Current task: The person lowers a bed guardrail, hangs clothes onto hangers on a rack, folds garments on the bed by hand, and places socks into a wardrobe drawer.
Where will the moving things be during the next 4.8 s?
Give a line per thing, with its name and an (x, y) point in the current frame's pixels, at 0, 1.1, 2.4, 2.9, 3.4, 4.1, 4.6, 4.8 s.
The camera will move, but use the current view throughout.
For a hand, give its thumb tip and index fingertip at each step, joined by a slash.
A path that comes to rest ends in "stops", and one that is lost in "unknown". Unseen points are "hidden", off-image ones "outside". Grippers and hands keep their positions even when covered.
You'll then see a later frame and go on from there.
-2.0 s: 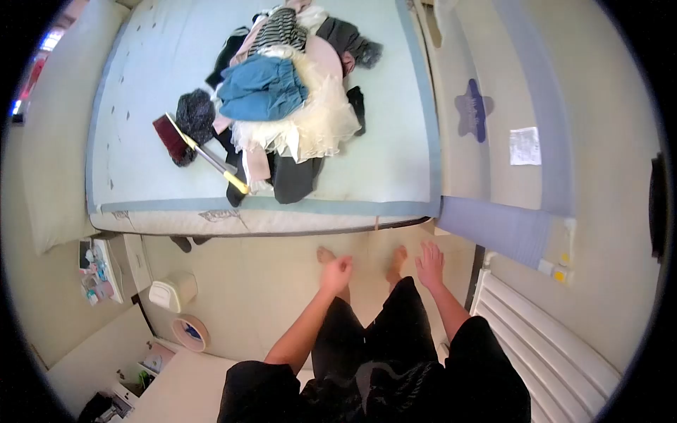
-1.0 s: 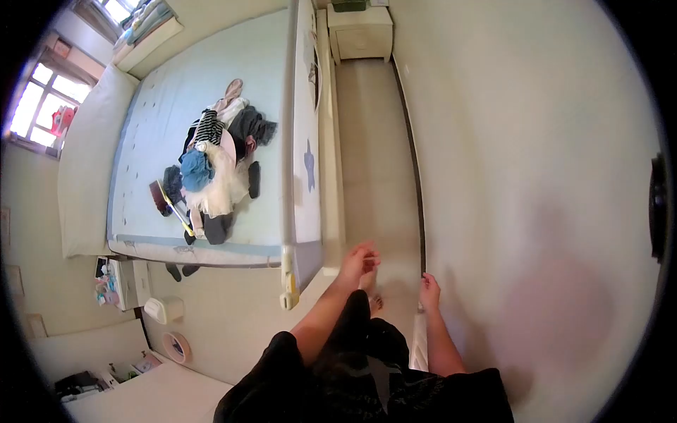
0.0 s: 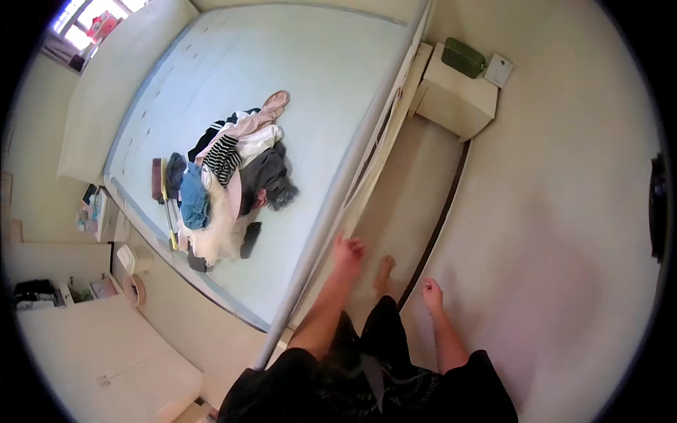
light blue bed mat: (254, 137) (286, 121) (281, 116) (282, 117) (282, 121) (251, 130) stops
left hand: (351, 238)/(344, 229) (336, 173)/(337, 175) (340, 160)/(352, 162) (334, 172)/(345, 170) (334, 178)/(342, 176) (352, 236)/(355, 234) (313, 316)/(315, 312) (300, 342)/(301, 337)
right hand: (423, 285)/(425, 279) (379, 89)/(384, 84) (384, 86)/(388, 97) (385, 79)/(386, 89) (388, 88)/(390, 92) (378, 155)/(365, 153) (350, 257)/(332, 256) (334, 290)/(335, 285)

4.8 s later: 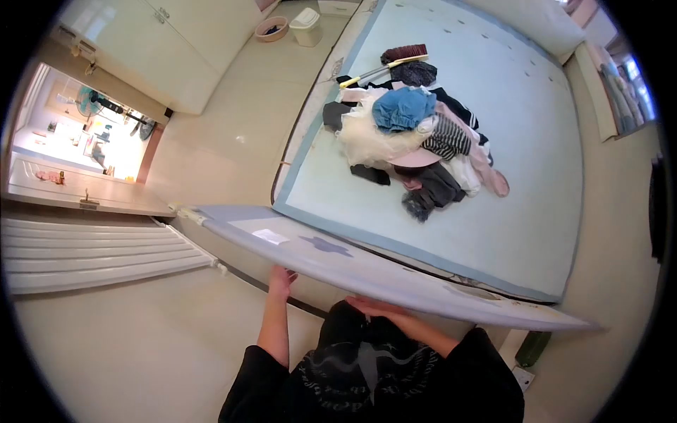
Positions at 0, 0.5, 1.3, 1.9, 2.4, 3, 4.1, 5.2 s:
yellow-handled bed brush: (387, 66) (387, 66) (387, 66) (387, 66) (387, 66) (387, 66) (376, 54) (388, 39)
blue shorts: (403, 109) (403, 109) (403, 109) (403, 109) (403, 109) (403, 109) (403, 109) (372, 72)
left hand: (282, 258)/(287, 257) (216, 232)/(224, 229) (151, 171)/(158, 170) (191, 102)/(197, 105) (224, 71)/(229, 75) (247, 55)/(251, 59) (341, 48)/(337, 53) (387, 59)/(385, 61)
right hand: (350, 298)/(351, 292) (251, 283)/(243, 263) (160, 165)/(164, 156) (211, 140)/(219, 137) (250, 140)/(256, 141) (301, 84)/(306, 85) (322, 52)/(330, 54) (331, 62)/(336, 65)

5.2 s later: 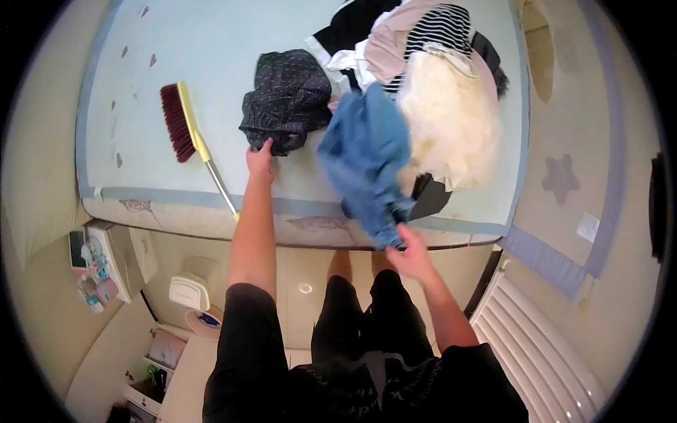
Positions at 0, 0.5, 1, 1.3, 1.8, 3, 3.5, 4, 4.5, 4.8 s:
dark dotted garment: (287, 99) (288, 211) (436, 231) (400, 224) (405, 258) (522, 301) (567, 256) (550, 318) outside outside
blue shorts: (366, 161) (398, 247) (420, 263) (367, 244) (395, 281) (405, 348) (446, 319) (502, 320) (486, 413) outside
cream tulle dress: (447, 119) (447, 119) (447, 119) (438, 117) (426, 168) (403, 281) (476, 245) (515, 304) (475, 383) (436, 416)
left hand: (269, 141)/(262, 145) (246, 229)/(240, 204) (404, 288)/(410, 259) (354, 283)/(351, 261) (408, 236)/(401, 216) (457, 327)/(458, 314) (522, 299)/(516, 289) (550, 324)/(558, 309) outside outside
right hand: (388, 246)/(388, 234) (429, 287)/(433, 280) (484, 264)/(488, 249) (460, 149)/(474, 132) (448, 240)/(437, 233) (452, 289)/(442, 282) (532, 301)/(539, 296) (534, 373)/(541, 373) outside outside

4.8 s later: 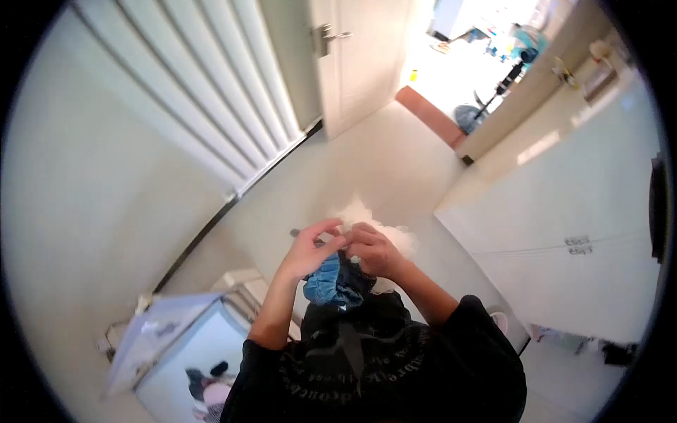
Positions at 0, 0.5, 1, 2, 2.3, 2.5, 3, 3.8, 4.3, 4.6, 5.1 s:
dark dotted garment: (355, 280) (401, 164) (408, 72) (459, 42) (472, 18) (477, 14) (490, 4) (517, 8) (521, 12) stops
blue shorts: (327, 283) (378, 157) (387, 65) (447, 34) (462, 10) (467, 6) outside (511, 2) (516, 7) stops
cream tulle dress: (370, 228) (422, 113) (428, 55) (487, 26) (493, 13) (493, 8) outside (525, 0) (529, 6) stops
left hand: (342, 240)/(341, 224) (397, 127)/(397, 125) (405, 49)/(412, 52) (463, 36)/(460, 37) (475, 13)/(476, 17) (479, 7)/(484, 12) outside/(494, 1) (519, 1)/(520, 2) (526, 10)/(528, 12) stops
right hand: (357, 253)/(356, 256) (409, 153)/(409, 148) (454, 86)/(456, 87) (495, 35)/(497, 33) (504, 32)/(505, 32) (502, 27)/(502, 27) (520, 30)/(520, 29) (562, 33)/(566, 34) (567, 37)/(568, 37) (567, 40)/(568, 39) (566, 37)/(567, 34)

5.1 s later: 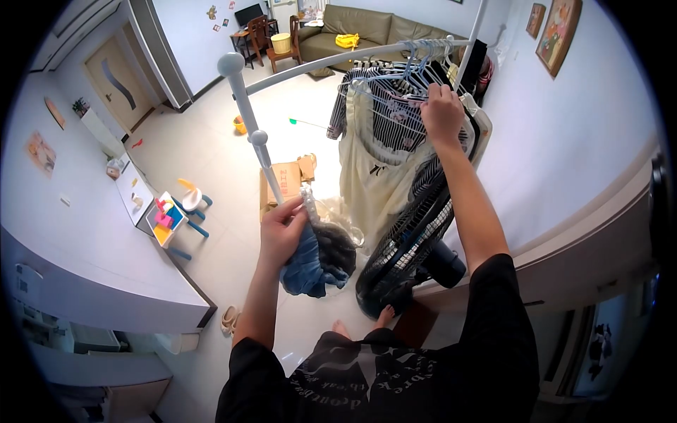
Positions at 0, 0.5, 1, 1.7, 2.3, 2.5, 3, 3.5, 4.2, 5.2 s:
dark dotted garment: (335, 250) (336, 243) (342, 240) (351, 233) (347, 224) (343, 213) (365, 184) (350, 235) (338, 238) (350, 226)
blue shorts: (305, 266) (306, 262) (310, 257) (313, 241) (318, 237) (316, 233) (339, 213) (305, 249) (298, 256) (318, 241)
cream tulle dress: (336, 217) (339, 212) (343, 207) (365, 224) (359, 234) (360, 229) (373, 177) (379, 204) (371, 213) (379, 212)
light blue wire hanger: (400, 85) (393, 90) (414, 93) (390, 188) (393, 156) (358, 122) (343, 41) (371, 150) (367, 171) (383, 165)
light blue wire hanger: (407, 82) (400, 88) (420, 91) (409, 192) (454, 144) (497, 136) (412, 166) (461, 124) (453, 118) (457, 133)
left hand: (304, 211)/(305, 198) (306, 204)/(306, 193) (312, 196)/(313, 182) (345, 188)/(346, 172) (338, 173)/(338, 172) (321, 157)/(321, 157) (322, 106)/(324, 113) (319, 181)/(327, 175) (308, 197)/(311, 191) (335, 174)/(334, 174)
right hand: (427, 101)/(433, 94) (419, 104)/(424, 97) (447, 123)/(449, 121) (449, 196)/(453, 199) (463, 146)/(458, 143) (491, 154)/(489, 148) (385, 198)/(383, 194) (471, 151)/(458, 154) (459, 147)/(452, 152) (449, 152)/(449, 141)

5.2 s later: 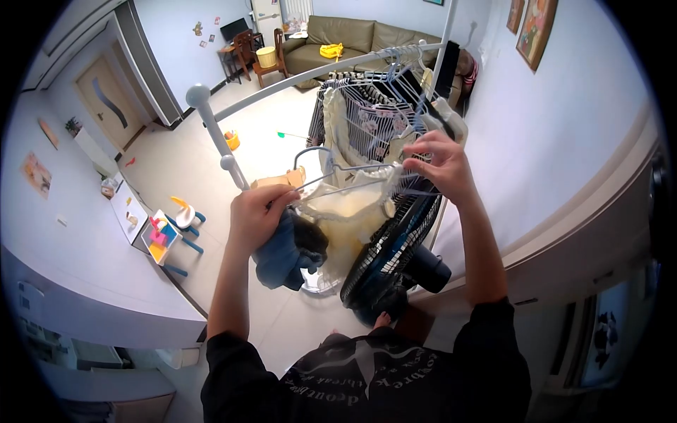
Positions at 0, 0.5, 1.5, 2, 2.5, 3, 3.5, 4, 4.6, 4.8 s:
dark dotted garment: (310, 241) (324, 194) (321, 248) (320, 230) (330, 255) (371, 286) (466, 308) (514, 317) (515, 320) (520, 325)
blue shorts: (279, 257) (301, 220) (297, 268) (306, 269) (312, 307) (353, 334) (448, 361) (455, 352) (469, 350) (475, 355)
cream tulle dress: (349, 224) (359, 195) (349, 178) stops
light blue wire hanger: (344, 178) (369, 136) (363, 114) (363, 114) (363, 114) (363, 114) (363, 114) hidden hidden hidden
light blue wire hanger: (420, 137) (434, 121) (417, 114) (375, 200) (376, 227) (430, 271) (515, 311) (558, 317) (559, 309) (572, 317)
left hand: (291, 192)/(292, 191) (306, 154)/(299, 131) (293, 214)/(294, 205) (274, 187)/(288, 184) (314, 241)/(315, 228) (336, 298)/(345, 293) (451, 337)/(455, 323) (460, 324)/(466, 318) (473, 301)/(482, 296) (479, 329)/(491, 317)
right hand: (407, 160)/(407, 147) (413, 143)/(410, 144) (425, 127)/(415, 126) (333, 248)/(332, 224) (329, 264)/(322, 259) (379, 300)/(373, 295) (474, 323)/(468, 313) (524, 322)/(528, 314) (560, 325)/(557, 323) (564, 332)/(564, 325)

